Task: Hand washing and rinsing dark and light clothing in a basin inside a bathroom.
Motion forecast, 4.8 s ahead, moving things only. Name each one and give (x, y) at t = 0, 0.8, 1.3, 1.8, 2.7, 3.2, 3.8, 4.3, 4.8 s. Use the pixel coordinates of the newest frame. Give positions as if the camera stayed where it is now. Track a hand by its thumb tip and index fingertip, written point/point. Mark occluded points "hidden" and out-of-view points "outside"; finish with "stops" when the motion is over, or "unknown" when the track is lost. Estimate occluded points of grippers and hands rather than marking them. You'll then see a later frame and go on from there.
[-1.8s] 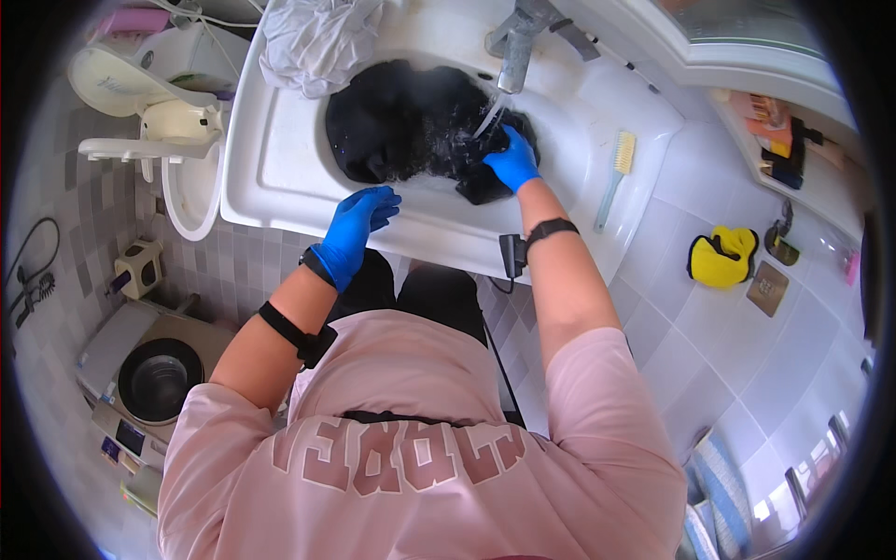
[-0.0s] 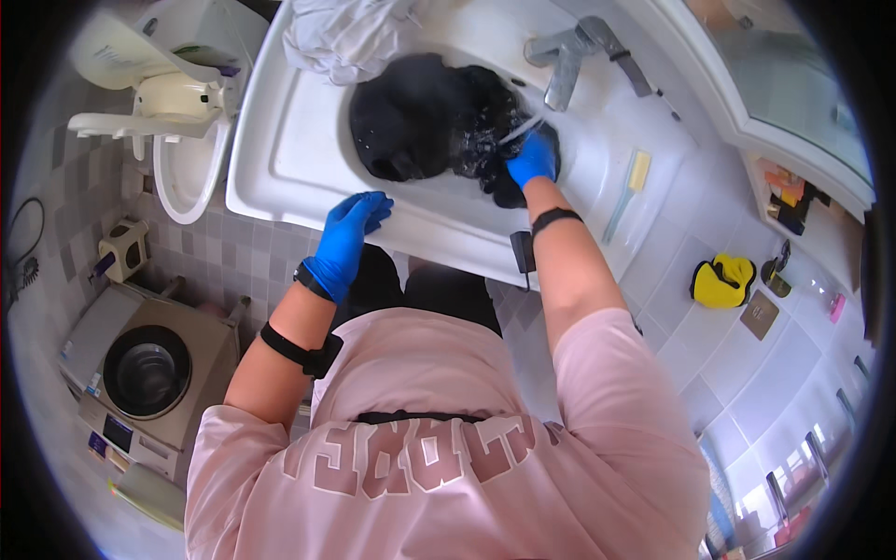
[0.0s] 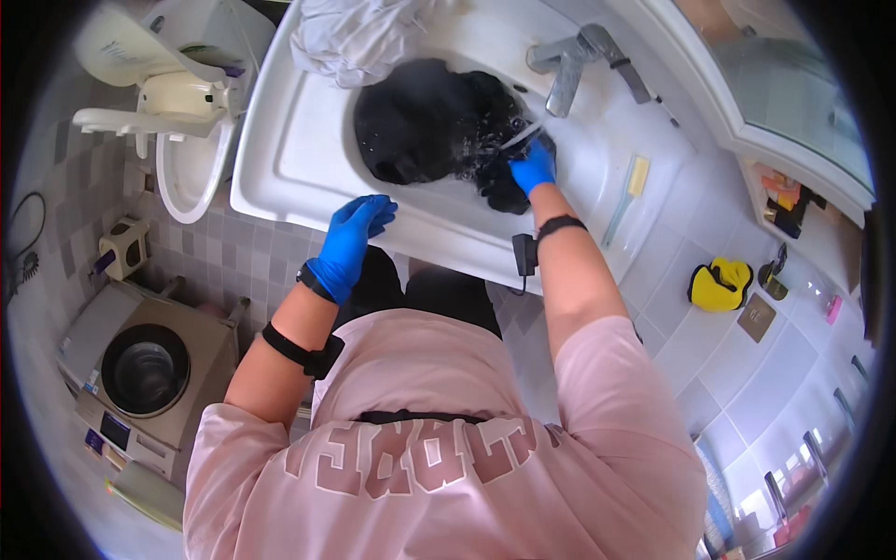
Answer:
small black garment: (504, 171) (537, 150) (530, 189) (525, 155) (531, 166) (524, 175) (521, 166) (510, 172) (516, 172)
left hand: (373, 202)/(388, 199) (384, 199)/(399, 198) (407, 174)/(423, 179) (399, 192)/(412, 194) (413, 194)/(423, 195) (436, 175)/(444, 179) (405, 193)/(416, 194) (407, 174)/(420, 176) (390, 197)/(401, 197)
right hand: (515, 154)/(528, 137) (487, 173)/(515, 142) (535, 191)/(552, 175) (510, 154)/(517, 129) (510, 162)/(517, 137) (528, 189)/(548, 171) (492, 164)/(508, 134) (508, 203)/(534, 149) (499, 169)/(507, 145)

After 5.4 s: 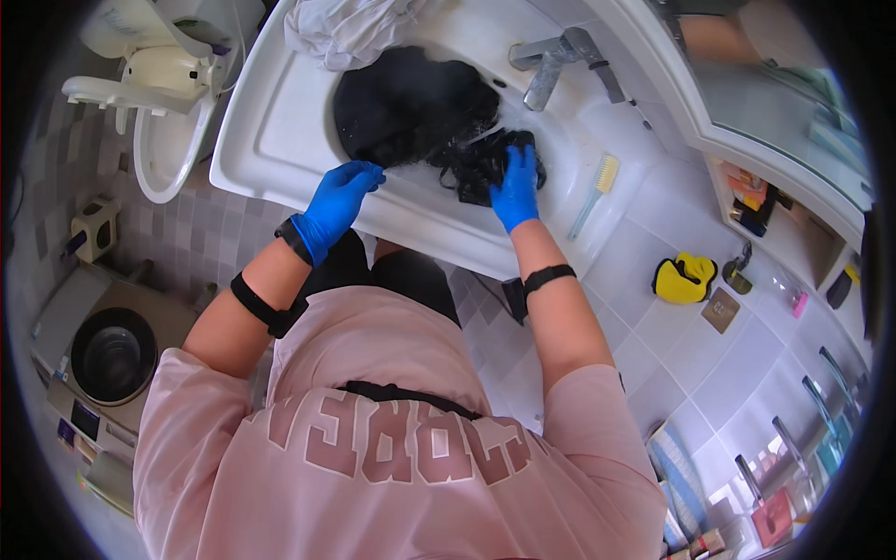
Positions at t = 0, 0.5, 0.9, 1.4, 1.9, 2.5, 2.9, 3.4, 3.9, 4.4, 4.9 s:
small black garment: (487, 165) (485, 166) (507, 157) (485, 144) (495, 158) (482, 167) (552, 197) (496, 156) (451, 132) (476, 136) (502, 140)
left hand: (374, 171)/(382, 171) (377, 183)/(388, 182) (387, 169)/(397, 170) (364, 200)/(368, 198) (367, 172)/(376, 172) (376, 201)/(382, 200) (514, 165)/(514, 174) (467, 115)/(506, 118) (411, 97)/(441, 93) (441, 101)/(472, 99) (481, 105)/(499, 112)
right hand: (486, 176)/(524, 140) (472, 160)/(494, 129) (505, 184)/(536, 151) (480, 145)/(491, 120) (488, 198)/(515, 162) (482, 165)/(499, 146) (549, 212)/(584, 193) (475, 181)/(532, 120) (544, 114)/(601, 87) (511, 140)/(495, 112) (486, 163)/(499, 130)

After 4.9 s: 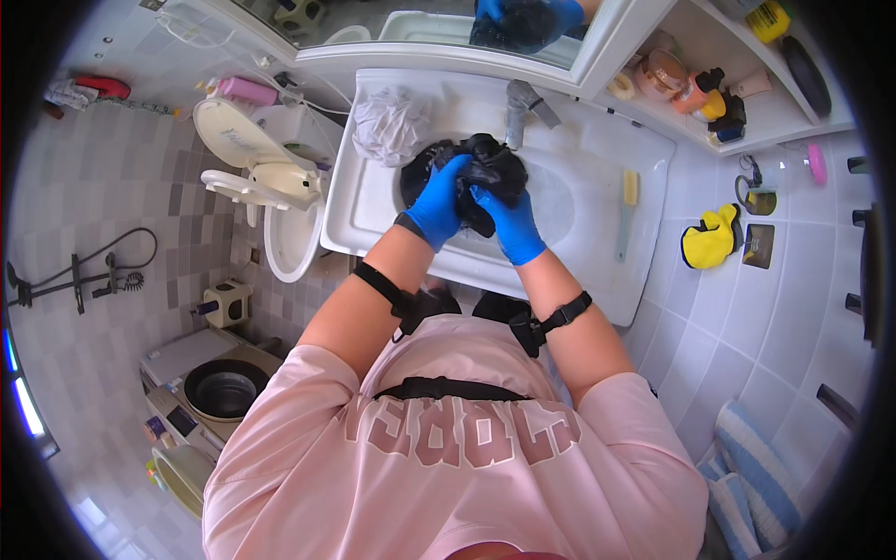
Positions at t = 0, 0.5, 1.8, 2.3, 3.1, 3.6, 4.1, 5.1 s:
small black garment: (487, 175) (475, 169) (475, 168) (459, 183) (478, 174) (492, 181) (488, 186) (495, 170)
left hand: (462, 156)/(484, 159) (466, 151)/(472, 146) (473, 156)/(473, 148) (424, 158)/(435, 151) (476, 179)/(472, 171) (514, 202)/(495, 178) (471, 170)/(482, 169) (475, 148)/(491, 155)
right hand: (473, 190)/(482, 169) (467, 154)/(482, 135) (483, 149)/(480, 156) (485, 168)/(480, 169) (495, 178)/(484, 164) (507, 169)/(493, 162) (482, 173)/(481, 156) (473, 173)/(494, 145)

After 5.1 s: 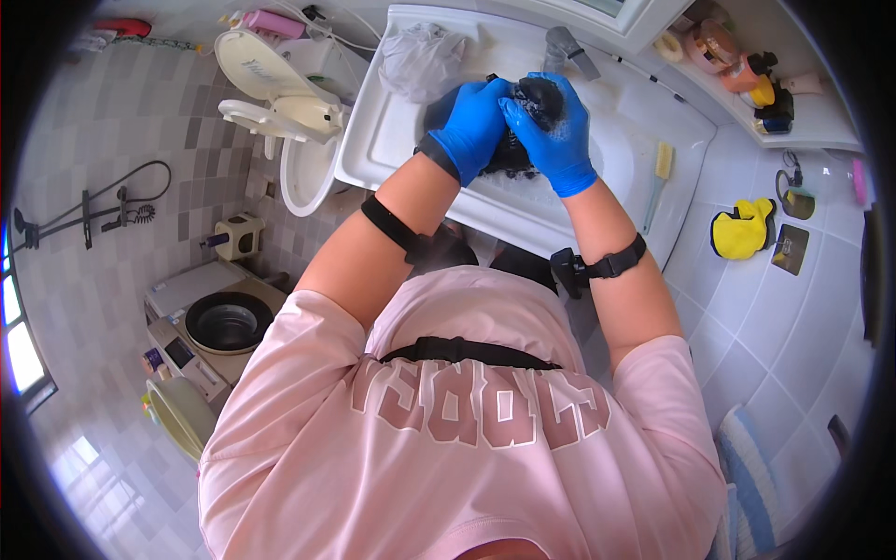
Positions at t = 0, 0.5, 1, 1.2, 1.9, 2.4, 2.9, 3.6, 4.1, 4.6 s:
small black garment: (526, 109) (544, 103) (575, 126) (585, 122) (556, 109) (485, 93) (371, 40) (260, 81) (234, 135) (200, 282)
round washing machine door: (228, 322) (228, 322) (228, 322) (228, 322) (228, 322) (228, 322) (234, 322) (237, 290) (231, 311) (226, 317)
left hand: (508, 84)/(524, 95) (511, 76)/(516, 86) (552, 115)/(538, 88) (446, 92)/(450, 78) (235, 250)/(248, 245) (197, 289)/(205, 290) (200, 301)/(197, 307) (211, 248)/(211, 255) (231, 261)/(228, 262) (207, 310)/(204, 308)
right hand: (502, 108)/(529, 83) (601, 93)/(550, 82) (542, 123)/(553, 91) (548, 115)/(561, 82) (547, 110)/(525, 84) (490, 81)/(475, 55) (355, 32)/(369, 9) (251, 78)/(254, 62) (233, 150)/(228, 134) (189, 276)/(200, 282)

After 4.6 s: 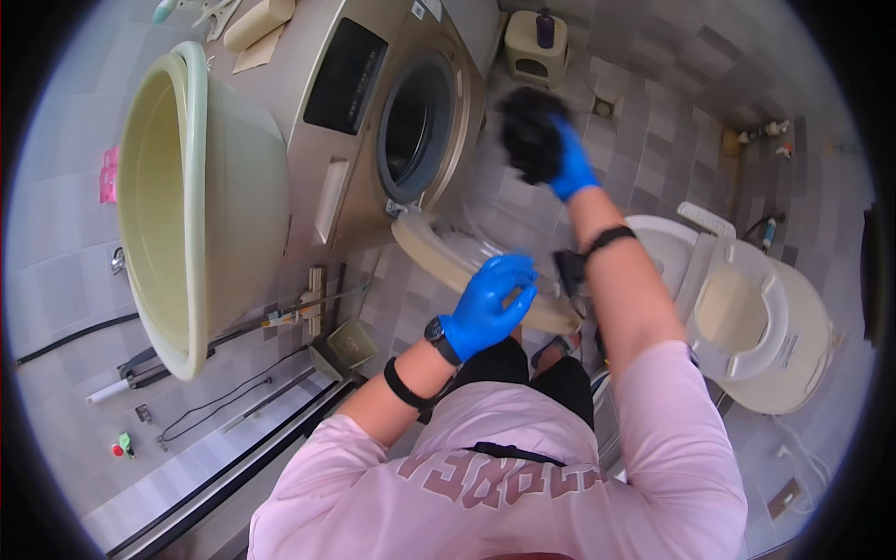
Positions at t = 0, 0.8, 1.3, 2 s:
left hand: (530, 288)/(534, 278) (567, 241)/(556, 244) (673, 377)/(667, 374) (624, 499)/(626, 494)
right hand: (550, 119)/(525, 120) (688, 372)/(688, 364) (611, 485)/(615, 488) (625, 473)/(647, 472)

